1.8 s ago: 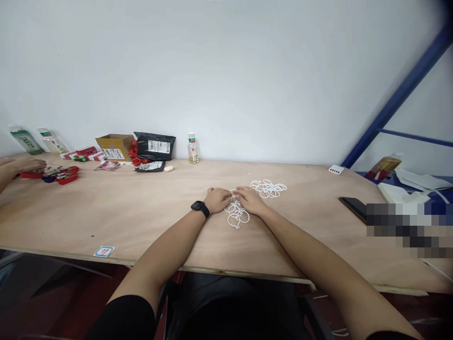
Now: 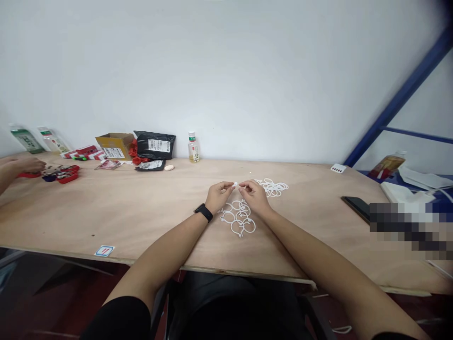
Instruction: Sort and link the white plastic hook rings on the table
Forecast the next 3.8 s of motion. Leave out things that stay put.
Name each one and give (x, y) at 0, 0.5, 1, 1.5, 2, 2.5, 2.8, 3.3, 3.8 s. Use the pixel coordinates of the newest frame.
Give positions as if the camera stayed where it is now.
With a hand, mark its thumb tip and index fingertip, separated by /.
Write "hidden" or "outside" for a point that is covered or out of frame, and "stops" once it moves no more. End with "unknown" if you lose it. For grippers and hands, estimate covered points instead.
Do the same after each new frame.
white plastic hook ring: (236, 186) (236, 188) (236, 191) (236, 188) (255, 185) hidden hidden hidden hidden
white plastic hook ring: hidden hidden hidden hidden (244, 206) (242, 203) (241, 197) stops
left hand: (234, 187)/(234, 184) (237, 189)/(236, 186) (236, 189)/(236, 190) (236, 189)/(237, 189) (239, 202)/(239, 199) (243, 209)/(240, 204) (239, 197)/(240, 196) (237, 194)/(238, 195) (238, 193)/(237, 196)
right hand: (241, 189)/(238, 187) (239, 188)/(238, 186) (239, 189)/(237, 189) (239, 188)/(236, 186) (257, 185)/(253, 182) (243, 199)/(241, 202) (242, 191)/(240, 190) stops

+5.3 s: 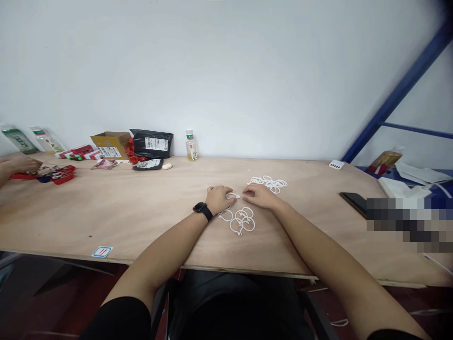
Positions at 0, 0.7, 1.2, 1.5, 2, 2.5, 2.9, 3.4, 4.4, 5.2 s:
white plastic hook ring: (234, 196) (236, 193) (238, 195) (238, 194) (254, 185) (255, 184) hidden hidden hidden hidden
white plastic hook ring: hidden hidden hidden hidden (225, 204) (229, 198) (229, 190) (236, 192) (253, 185) hidden
white plastic hook ring: hidden hidden hidden hidden hidden hidden hidden hidden (219, 206) (230, 202)
left hand: (236, 199)/(233, 192) (237, 191)/(237, 192) (237, 192)/(235, 194) (236, 191)/(235, 193) (224, 199)/(223, 199) (225, 194)/(225, 196) (225, 190)/(227, 186) (236, 190)/(236, 190) (223, 199)/(221, 201) (229, 201)/(230, 198)
right hand: (245, 197)/(243, 194) (238, 191)/(236, 192) (239, 191)/(234, 192) (239, 190)/(234, 189) (255, 182)/(251, 180) (255, 183)/(254, 181) (233, 197)/(230, 192) (239, 189)/(234, 188) (257, 179)/(255, 179) (236, 202)/(232, 203)

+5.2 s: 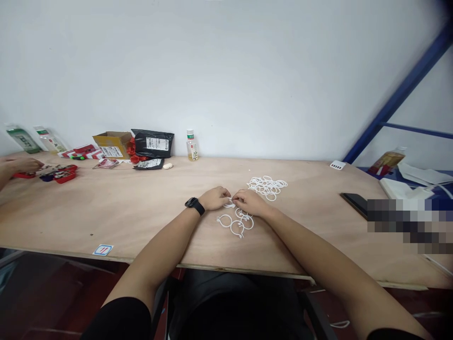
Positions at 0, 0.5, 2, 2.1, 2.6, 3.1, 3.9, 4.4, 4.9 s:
white plastic hook ring: (230, 202) (235, 199) (235, 195) (235, 194) (236, 196) (237, 196) (252, 187) hidden hidden
left hand: (229, 201)/(230, 198) (233, 201)/(229, 201) (234, 193)/(235, 194) (233, 192)/(235, 194) (235, 192)/(235, 194) (235, 192)/(234, 195) (232, 201)/(235, 197) (234, 193)/(234, 192) (235, 191)/(236, 189)
right hand: (235, 201)/(232, 202) (243, 200)/(233, 195) (236, 191)/(235, 192) (236, 191)/(235, 192) (237, 191)/(235, 193) (236, 192)/(234, 192) (252, 183)/(249, 183) (235, 194)/(233, 192) (237, 191)/(235, 191)

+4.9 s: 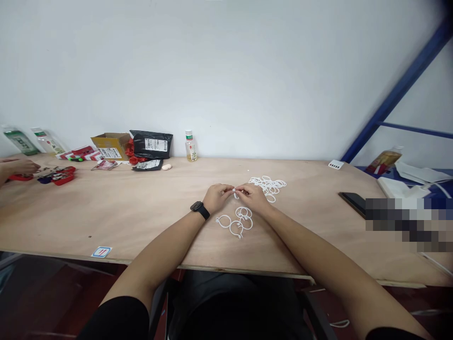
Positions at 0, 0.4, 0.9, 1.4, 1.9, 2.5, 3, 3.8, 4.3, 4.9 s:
white plastic hook ring: (241, 212) (241, 212) (241, 212) (233, 202) (231, 195) (234, 192) (237, 195) hidden hidden hidden
white plastic hook ring: (246, 212) (246, 212) (246, 212) (246, 212) (246, 212) (246, 212) (246, 212) (240, 201) (236, 192) (241, 187)
left hand: (234, 191)/(235, 190) (234, 192)/(233, 193) (238, 197)/(238, 192) (229, 196)/(230, 199) (228, 191)/(229, 193) (235, 190)/(234, 191) (235, 192)/(234, 194) (234, 201)/(235, 200) (235, 190)/(235, 190) (239, 197)/(239, 190)

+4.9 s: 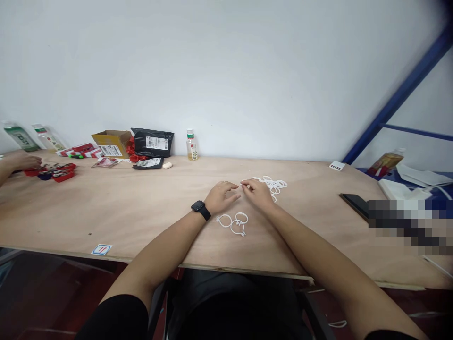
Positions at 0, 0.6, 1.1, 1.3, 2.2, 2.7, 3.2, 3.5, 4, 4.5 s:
white plastic hook ring: (241, 218) (233, 202) (231, 201) (235, 195) (235, 193) (238, 188) hidden hidden hidden hidden
white plastic hook ring: (237, 227) hidden hidden hidden hidden (229, 198) (229, 189) (230, 186) (235, 187) (237, 190)
left hand: (240, 197)/(240, 190) (239, 205)/(235, 200) (231, 194)/(234, 194) (235, 195)/(236, 192) (235, 190)/(236, 191) (231, 190)/(231, 189) (228, 193)/(225, 195) (234, 190)/(232, 182) (234, 188)/(234, 188) (236, 190)/(235, 191)
right hand: (244, 185)/(240, 184) (243, 191)/(238, 189) (235, 203)/(232, 200) (237, 195)/(234, 194) (237, 191)/(235, 190) (242, 186)/(239, 187) (240, 192)/(236, 188) (236, 194)/(231, 189) (237, 190)/(233, 190) (238, 190)/(236, 188)

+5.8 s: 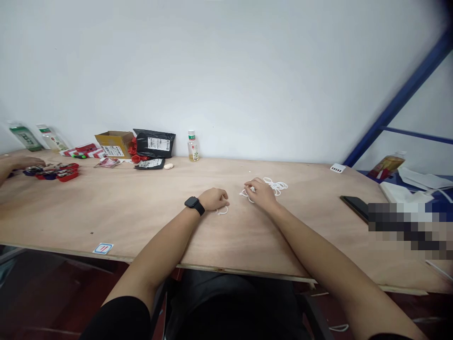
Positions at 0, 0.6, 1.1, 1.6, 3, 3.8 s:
white plastic hook ring: (223, 209) (231, 203) (232, 205) (235, 195) (252, 179) hidden
pile of white plastic hook rings: (269, 188) (269, 188) (269, 188) (269, 188) (269, 188) (252, 193)
left hand: (228, 203)/(226, 200) (230, 194)/(230, 194) (229, 199)/(229, 200) (233, 192)/(234, 192) (237, 199)/(238, 190) (246, 211)/(239, 186)
right hand: (247, 187)/(244, 186) (239, 202)/(232, 201) (242, 205)/(236, 203) (238, 195)/(236, 197) (257, 184)/(252, 183) (247, 183)/(246, 181)

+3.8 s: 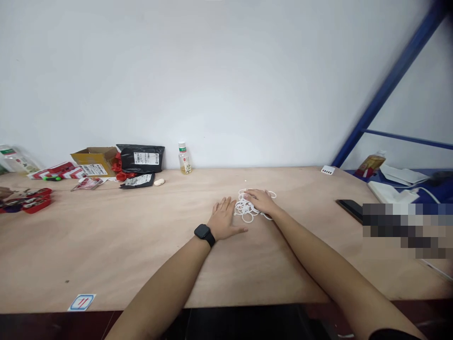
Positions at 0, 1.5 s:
pile of white plastic hook rings: (252, 207) (227, 238)
left hand: (248, 230)/(238, 201) (233, 208)/(230, 198)
right hand: (245, 196)/(244, 193) (240, 201)/(238, 202)

